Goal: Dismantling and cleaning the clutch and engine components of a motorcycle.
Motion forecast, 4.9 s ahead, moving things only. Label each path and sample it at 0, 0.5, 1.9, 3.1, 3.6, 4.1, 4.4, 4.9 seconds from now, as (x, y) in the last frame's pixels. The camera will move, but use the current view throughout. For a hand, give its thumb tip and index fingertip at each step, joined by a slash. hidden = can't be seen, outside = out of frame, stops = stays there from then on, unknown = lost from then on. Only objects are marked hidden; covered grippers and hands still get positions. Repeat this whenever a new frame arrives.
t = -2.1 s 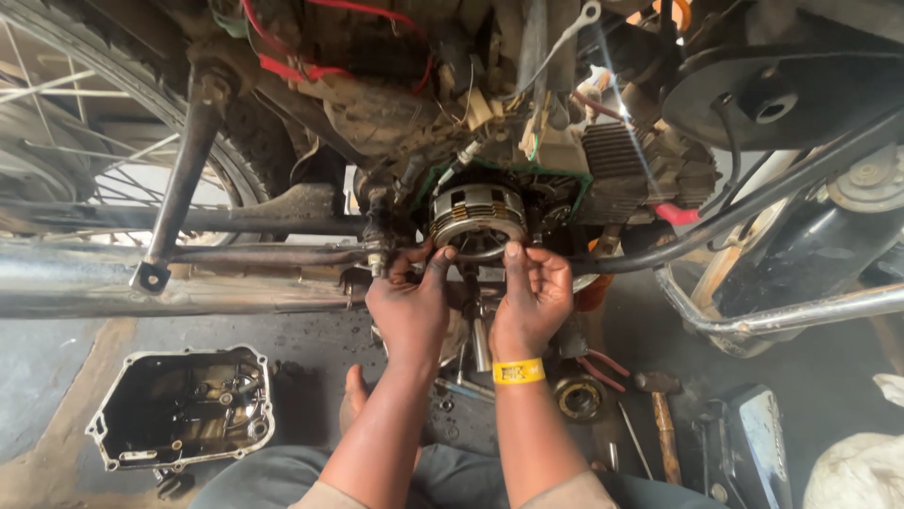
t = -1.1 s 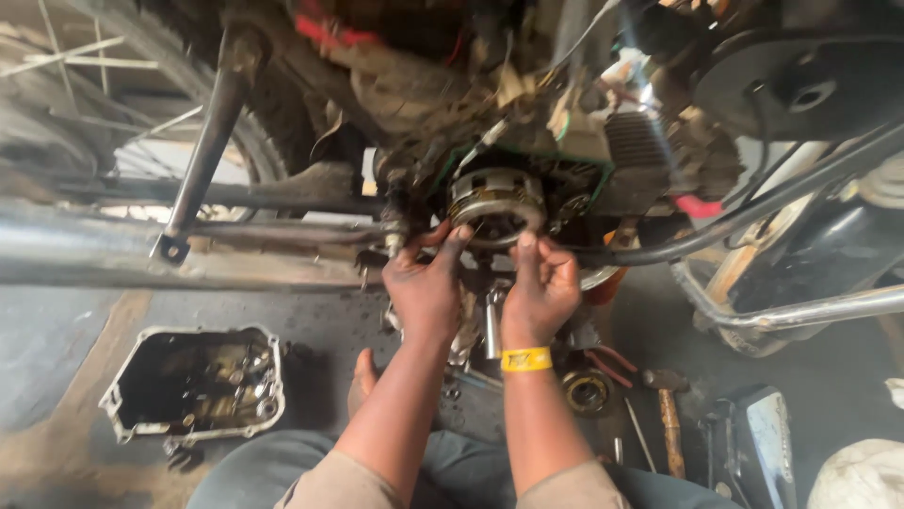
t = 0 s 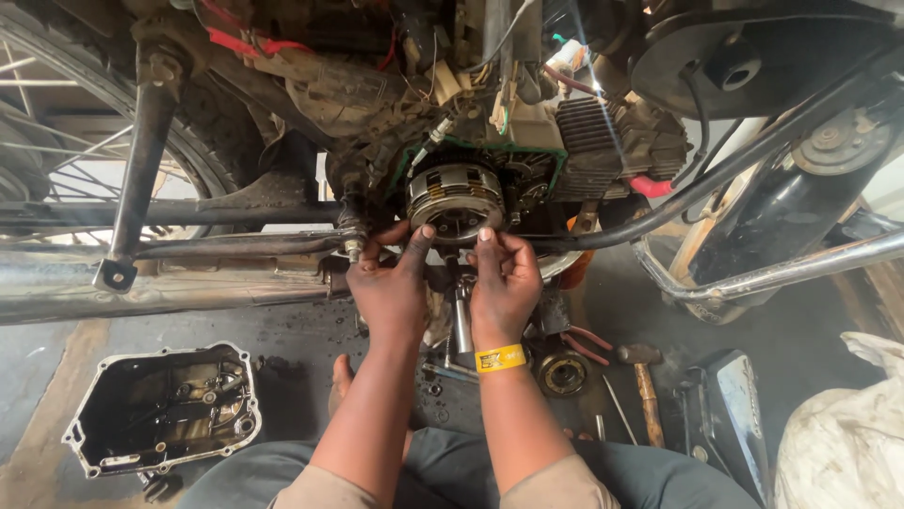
right hand: (485, 236)/(486, 239) (486, 229)/(500, 224) (486, 229)/(496, 232) (477, 236)/(499, 236) (478, 232)/(483, 249) (474, 229)/(492, 234) (484, 225)/(496, 233) (466, 221)/(486, 222)

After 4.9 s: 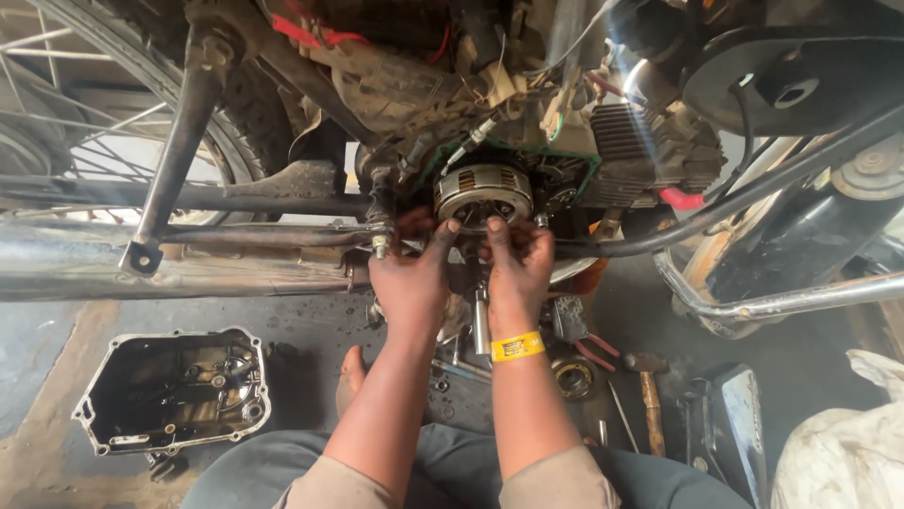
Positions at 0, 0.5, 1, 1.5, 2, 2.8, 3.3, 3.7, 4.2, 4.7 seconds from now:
dirty white rag: hidden (448, 322) (436, 325) (437, 330) (376, 328) (378, 322) (416, 332) (442, 342) (450, 360) (448, 435)
left hand: (453, 225)/(429, 216) (451, 228)/(428, 216) (447, 228)/(426, 216) (446, 234)/(430, 221) (465, 253)/(459, 216) (463, 257)/(464, 204) (469, 258)/(474, 202) (468, 258)/(470, 202) (469, 261)/(475, 206) (436, 344)/(444, 297)
right hand: (494, 222)/(512, 224) (495, 239)/(501, 206) (479, 247)/(502, 206) (474, 255)/(508, 212) (473, 252)/(493, 206) (463, 256)/(500, 202) (469, 255)/(500, 211) (468, 258)/(504, 213) (519, 337)/(528, 303) (440, 399)/(443, 385)

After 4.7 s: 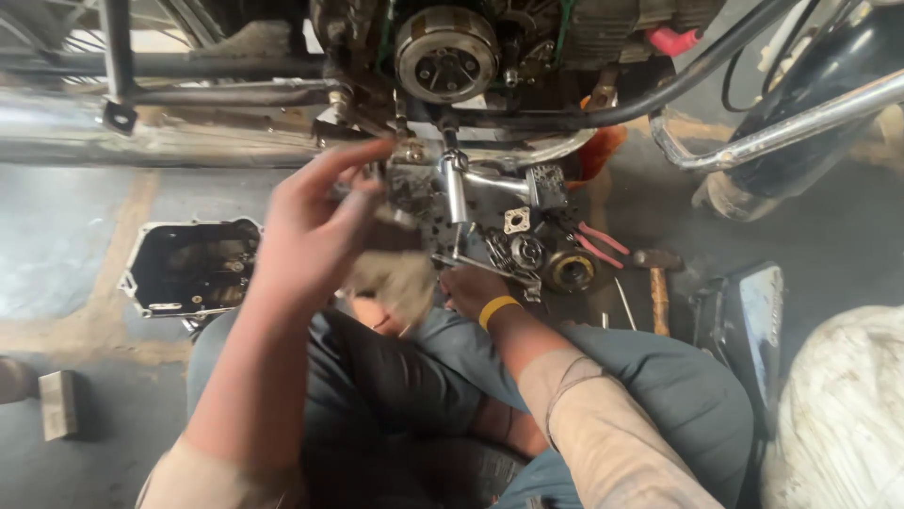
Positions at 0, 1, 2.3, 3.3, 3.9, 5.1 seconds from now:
dirty white rag: (391, 279) (346, 353) (338, 346) (350, 350) (361, 348) (352, 340)
left hand: (374, 190)/(383, 145) (290, 243)/(306, 239) (294, 239)/(308, 236) (303, 241)/(315, 238) (314, 242)/(324, 238) (304, 235)/(312, 237)
right hand: (446, 302)/(450, 289) (436, 80)/(446, 80) (432, 76)/(450, 61) (434, 74)/(443, 68) (435, 80)/(439, 77) (429, 66)/(446, 67)

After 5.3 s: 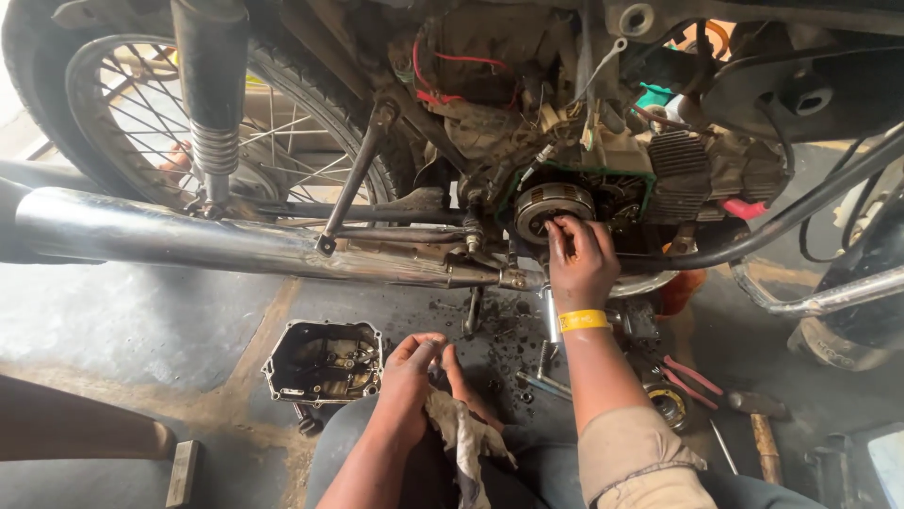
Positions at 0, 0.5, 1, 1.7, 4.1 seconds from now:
dirty white rag: (465, 438) (464, 445) (470, 429) outside hidden
left hand: (435, 340)/(441, 342) (437, 343)/(443, 342) (443, 358)/(442, 336) outside unknown
right hand: (549, 225)/(562, 221) (547, 226)/(561, 228) (568, 319)/(571, 295) (530, 405)/(532, 395) (554, 231)/(561, 227)

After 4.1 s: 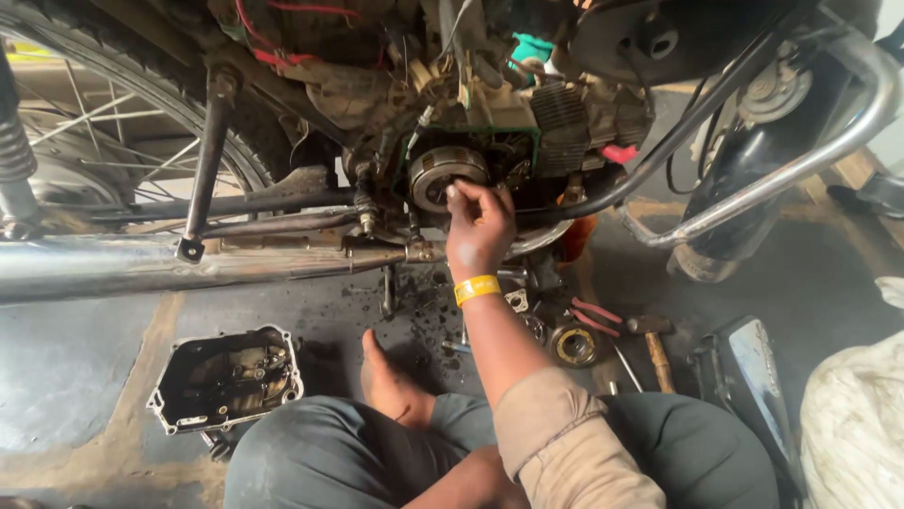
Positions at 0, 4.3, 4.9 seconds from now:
right hand: (449, 191)/(454, 185) (436, 191)/(450, 192) (426, 190)/(439, 183)

